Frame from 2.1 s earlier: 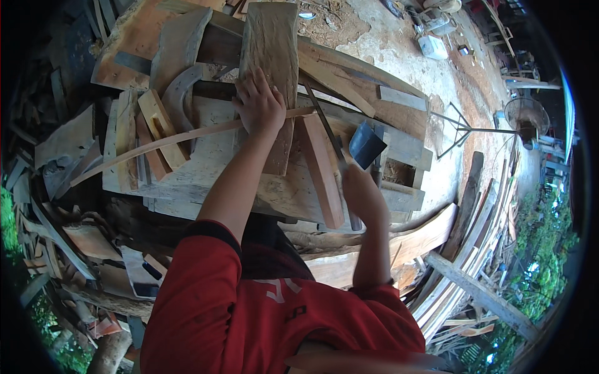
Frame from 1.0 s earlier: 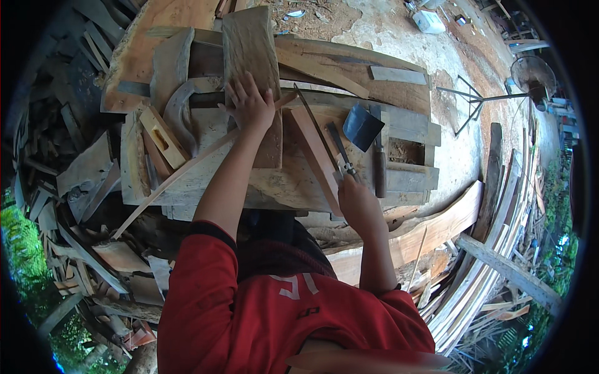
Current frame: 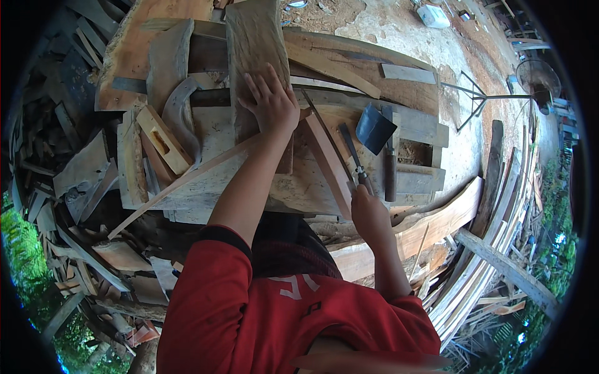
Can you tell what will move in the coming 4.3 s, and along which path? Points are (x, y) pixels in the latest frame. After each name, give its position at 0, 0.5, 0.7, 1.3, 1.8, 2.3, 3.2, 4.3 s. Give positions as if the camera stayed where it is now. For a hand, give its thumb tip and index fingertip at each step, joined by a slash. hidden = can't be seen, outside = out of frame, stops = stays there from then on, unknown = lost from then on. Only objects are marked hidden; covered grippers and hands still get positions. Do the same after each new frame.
long thin wooden strip: (203, 167) (201, 168) (203, 165) (217, 172) (202, 161) (189, 171) (172, 127) (201, 133)
long metal file with pale handle: (338, 152) (337, 158) (332, 135) (336, 135) (337, 169) (344, 158) (344, 169) (328, 172)
left hand: (288, 87)/(268, 65) (291, 85)/(268, 66) (295, 84)/(275, 65) (293, 83)/(279, 67) (291, 84)/(276, 67) (284, 99)/(273, 86) (231, 105)/(224, 110) (289, 94)/(272, 68)
right hand: (355, 194)/(356, 194) (351, 194)/(352, 192) (341, 167)/(342, 163) (341, 176)/(343, 178) (350, 207)/(353, 209) (358, 201)/(361, 204) (349, 209)/(354, 212) (330, 220)/(334, 221)

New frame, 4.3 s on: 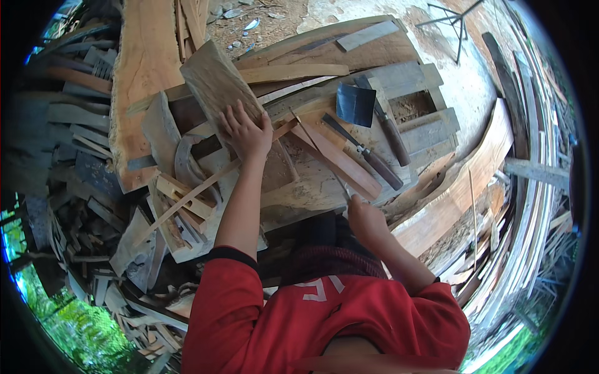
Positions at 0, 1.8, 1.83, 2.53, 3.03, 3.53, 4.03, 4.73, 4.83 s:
long metal file with pale handle: (329, 165) (314, 139) (306, 125) (302, 121) (306, 128) (318, 140) (334, 157) (327, 146) (310, 124)
left hand: (263, 115)/(237, 102) (290, 122)/(251, 101) (291, 121)/(253, 100) (290, 122)/(251, 103) (292, 123)/(251, 101) (291, 123)/(252, 103) (291, 122)/(251, 104) (289, 120)/(250, 103) (291, 118)/(250, 100)
right hand: (351, 209)/(355, 208) (332, 170)/(335, 167) (327, 159)/(329, 155) (321, 156)/(322, 151) (329, 161)/(332, 158) (339, 172)/(343, 169) (352, 192)/(357, 194) (347, 177)/(355, 177) (330, 151)/(337, 152)

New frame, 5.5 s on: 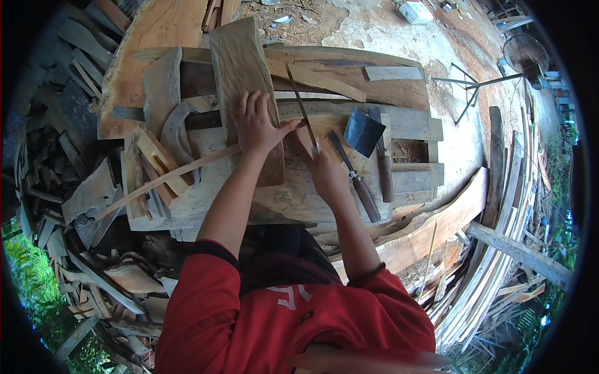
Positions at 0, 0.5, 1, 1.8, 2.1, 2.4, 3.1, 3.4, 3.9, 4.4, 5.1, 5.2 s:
long thin wooden strip: (198, 164) (195, 166) (196, 164) (190, 167) (196, 161) (197, 171) (203, 181) (202, 182) (211, 195) (188, 191) (185, 158) (185, 158)
long metal file with pale handle: (308, 126) (326, 169) (325, 162) (331, 174) (322, 153) (343, 176) (341, 170) (339, 166) (335, 150) (336, 150) (326, 167) (326, 165)
left hand: (295, 121)/(265, 95) (295, 121)/(265, 97) (297, 123)/(266, 98) (294, 123)/(262, 97) (302, 122)/(270, 95) (299, 120)/(268, 95) (296, 116)/(265, 95) (293, 115)/(268, 91) (292, 115)/(269, 90) (290, 119)/(283, 112) (282, 103)/(265, 80) unknown
right hand: (317, 160)/(318, 153) (338, 204)/(342, 207) (335, 197)/(340, 198) (347, 212)/(352, 215) (332, 184)/(337, 188) (359, 215)/(362, 221) (355, 207)/(359, 211) (357, 201)/(361, 204) (357, 184)/(361, 190) (352, 184)/(354, 189) (336, 205)/(340, 209) (335, 204)/(340, 208)

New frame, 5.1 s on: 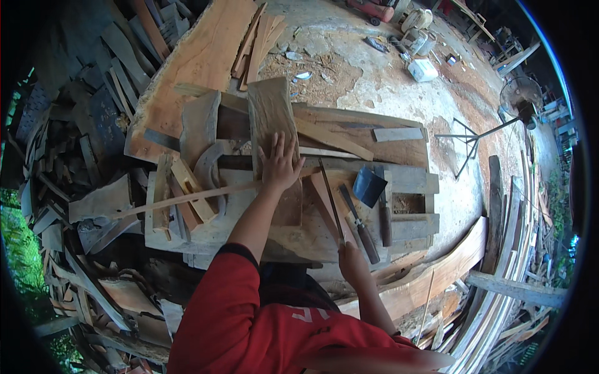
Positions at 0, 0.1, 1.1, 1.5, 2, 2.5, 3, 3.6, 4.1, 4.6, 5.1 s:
long thin wooden strip: (215, 192) (215, 192) (218, 192) (222, 190) (222, 179) (219, 179) (219, 178) (220, 178) (219, 177) (225, 176) (228, 177)
long metal file with pale handle: (336, 215) (336, 213) (325, 177) (337, 217) (346, 239) (373, 218) (388, 178) (378, 229) (433, 175) (412, 225) (396, 214)
right hand: (343, 247)/(346, 251) (342, 246)/(345, 250) (329, 208)/(331, 207) (343, 252)/(344, 252) (352, 268)/(354, 272) (386, 233)/(387, 240) (412, 178)/(417, 185) (388, 262)/(388, 259) (452, 192)/(455, 207) (406, 248)/(407, 255) (382, 238)/(385, 242)

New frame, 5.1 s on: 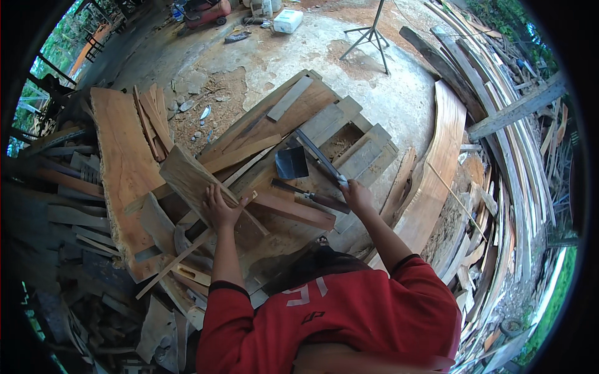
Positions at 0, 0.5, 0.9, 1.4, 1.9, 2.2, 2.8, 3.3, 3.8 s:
long thin wooden strip: (197, 243) (196, 242) (195, 245) (191, 244) (189, 234) (170, 265) (166, 277) (171, 266) (172, 278)
left hand: (246, 199)/(217, 183) (245, 198)/(216, 184) (245, 199)/(214, 185) (219, 213)/(202, 202) (191, 239)/(187, 237) (173, 255)/(168, 253) (166, 271)/(165, 272) (174, 259)/(170, 262) (178, 277)/(174, 275)
right hand: (341, 187)/(349, 187) (350, 182)/(350, 178) (349, 177)/(350, 174) (328, 188)/(332, 177) (322, 185)/(326, 168) (323, 211)/(324, 200) (297, 226)/(295, 207) (307, 214)/(304, 193) (310, 208)/(304, 189)

